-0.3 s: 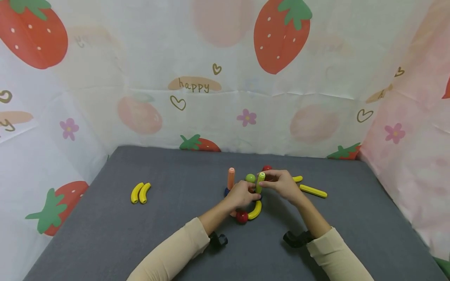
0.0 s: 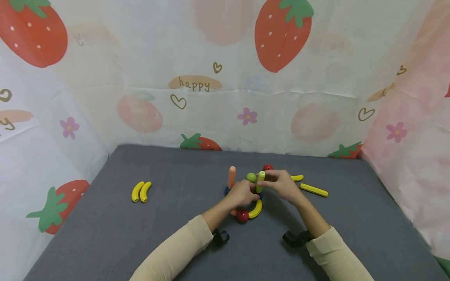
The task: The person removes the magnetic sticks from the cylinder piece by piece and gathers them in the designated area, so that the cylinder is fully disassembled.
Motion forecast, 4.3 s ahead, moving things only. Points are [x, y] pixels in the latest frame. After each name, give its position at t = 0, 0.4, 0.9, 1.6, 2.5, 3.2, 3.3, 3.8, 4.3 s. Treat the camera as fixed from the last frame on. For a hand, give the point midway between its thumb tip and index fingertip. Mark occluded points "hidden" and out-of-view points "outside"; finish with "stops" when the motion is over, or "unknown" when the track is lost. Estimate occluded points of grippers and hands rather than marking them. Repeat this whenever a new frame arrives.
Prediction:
straight lime green stick: [260, 182] [261, 181] [263, 182] [264, 181] [285, 174] [309, 192] [312, 193] [318, 202] [319, 204]
right hand: [253, 177] [253, 176] [254, 177] [257, 172] [275, 167] [294, 188] [297, 191] [305, 201] [303, 199]

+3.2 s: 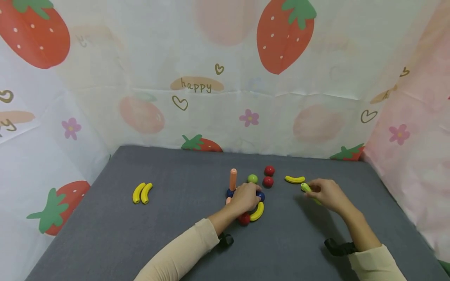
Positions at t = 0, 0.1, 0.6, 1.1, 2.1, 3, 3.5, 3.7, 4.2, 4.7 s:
straight lime green stick: [311, 194] [314, 195] [320, 205] [321, 206] hidden [324, 207] stops
straight pink stick: [233, 180] [233, 180] [233, 180] [233, 180] [233, 180] [233, 180] [231, 181] [232, 182] [236, 180] [255, 161]
left hand: [257, 190] [257, 190] [256, 190] [258, 190] [232, 193] [232, 186] stops
right hand: [296, 190] [299, 193] [307, 203] [305, 201] [276, 180] [232, 174] [227, 177] [227, 177] [230, 176] [248, 158]

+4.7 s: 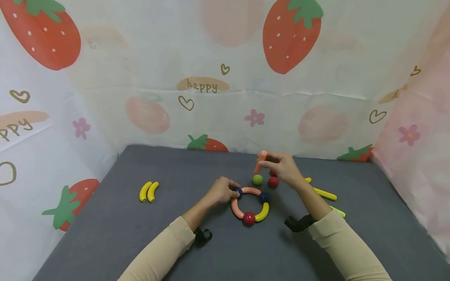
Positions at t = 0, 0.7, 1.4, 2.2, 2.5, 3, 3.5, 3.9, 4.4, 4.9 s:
straight pink stick: [260, 162] [294, 164] [324, 178] [327, 186] stops
left hand: [237, 188] [237, 187] [237, 188] [237, 188] [237, 188] [237, 188] [237, 186] [238, 190] [239, 206] [241, 211]
right hand: [253, 159] [285, 159] [310, 174] [312, 181] [314, 177] [298, 179] [264, 194] [250, 202] [242, 213] [242, 214]

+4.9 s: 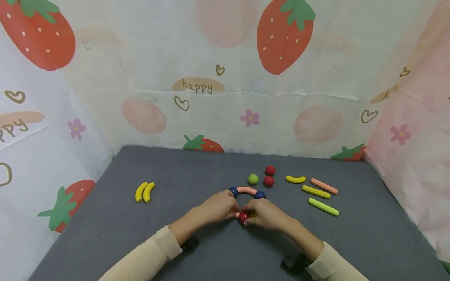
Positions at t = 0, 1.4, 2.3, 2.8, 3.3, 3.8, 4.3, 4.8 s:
curved pink stick: [234, 212] [229, 206] [229, 207] [229, 207] [229, 207] [228, 206] [231, 203] [231, 202]
curved pink stick: [247, 190] [247, 190] [247, 190] [247, 190] [247, 190] [252, 196] [257, 206] [260, 211]
curved yellow stick: [259, 212] [259, 212] [259, 212] [259, 212] [260, 213] [256, 225] [243, 232] [243, 232]
red magnetic ball: [244, 218] [245, 220] [245, 220] [245, 219] [245, 219] [238, 225] [228, 222] [227, 221]
dark blue magnetic ball: [233, 192] [233, 192] [233, 192] [233, 192] [233, 191] [239, 194] [245, 197] [246, 198]
dark blue magnetic ball: [260, 196] [260, 196] [260, 196] [260, 201] [261, 205] [261, 210] [257, 223] [258, 225]
left hand: [236, 210] [224, 195] [226, 200] [226, 199] [226, 199] [230, 195] [235, 193] [233, 198]
right hand: [238, 213] [239, 215] [239, 214] [242, 194] [247, 192] [254, 205] [253, 217] [242, 195]

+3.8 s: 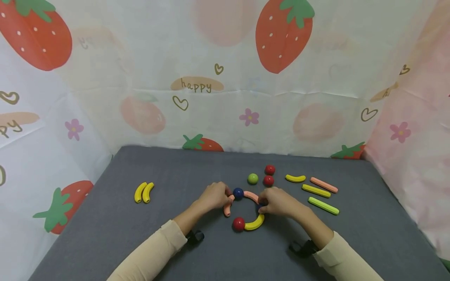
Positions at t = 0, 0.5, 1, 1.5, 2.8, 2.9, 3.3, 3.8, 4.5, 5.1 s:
curved pink stick: [228, 205] [230, 203] [231, 202] [231, 202] [172, 184] [165, 183] [153, 186] [154, 190] stops
curved pink stick: [252, 196] [257, 206] [261, 206] stops
curved yellow stick: [256, 224] [243, 232] stops
red magnetic ball: [238, 225] [228, 222] stops
dark blue magnetic ball: [238, 194] [245, 197] stops
dark blue magnetic ball: [261, 209] [257, 222] [258, 224] [258, 224] [258, 224] [258, 224] [258, 224] [258, 224] [258, 224] hidden
left hand: [229, 195] [235, 193] [233, 197] [232, 200] [177, 183] [171, 182] [160, 185] [160, 187] [182, 185] [224, 209]
right hand: [254, 204] [253, 217] [242, 194] [239, 194] [241, 193] [241, 193] [241, 193] [241, 193] [242, 193] [238, 221]

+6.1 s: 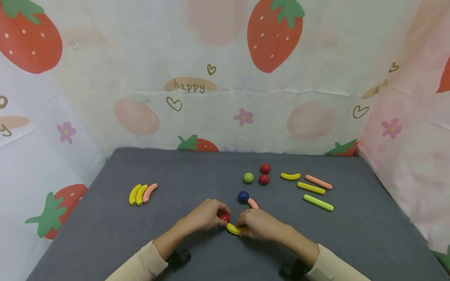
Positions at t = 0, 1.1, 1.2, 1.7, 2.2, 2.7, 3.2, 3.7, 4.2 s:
curved yellow stick: [237, 231] [237, 231] [237, 231] [237, 231] [237, 231] [234, 225] [231, 221] [233, 221] [234, 224]
red magnetic ball: [224, 219] [223, 183] [225, 181] [229, 169] [233, 170] [236, 171] stops
dark blue magnetic ball: [243, 197] [243, 197] [243, 197] [243, 197] [243, 197] [246, 195] [249, 194] [254, 196] [255, 198]
dark blue magnetic ball: hidden hidden [254, 222] [255, 223] [254, 223] [250, 222] [248, 221] [245, 221] [245, 223]
left hand: [226, 215] [226, 178] [227, 177] [229, 166] [228, 166] [229, 169] [233, 197] [232, 217] [232, 219]
right hand: [235, 227] [242, 219] [243, 218] [248, 219] [248, 219] [244, 218] [241, 218] stops

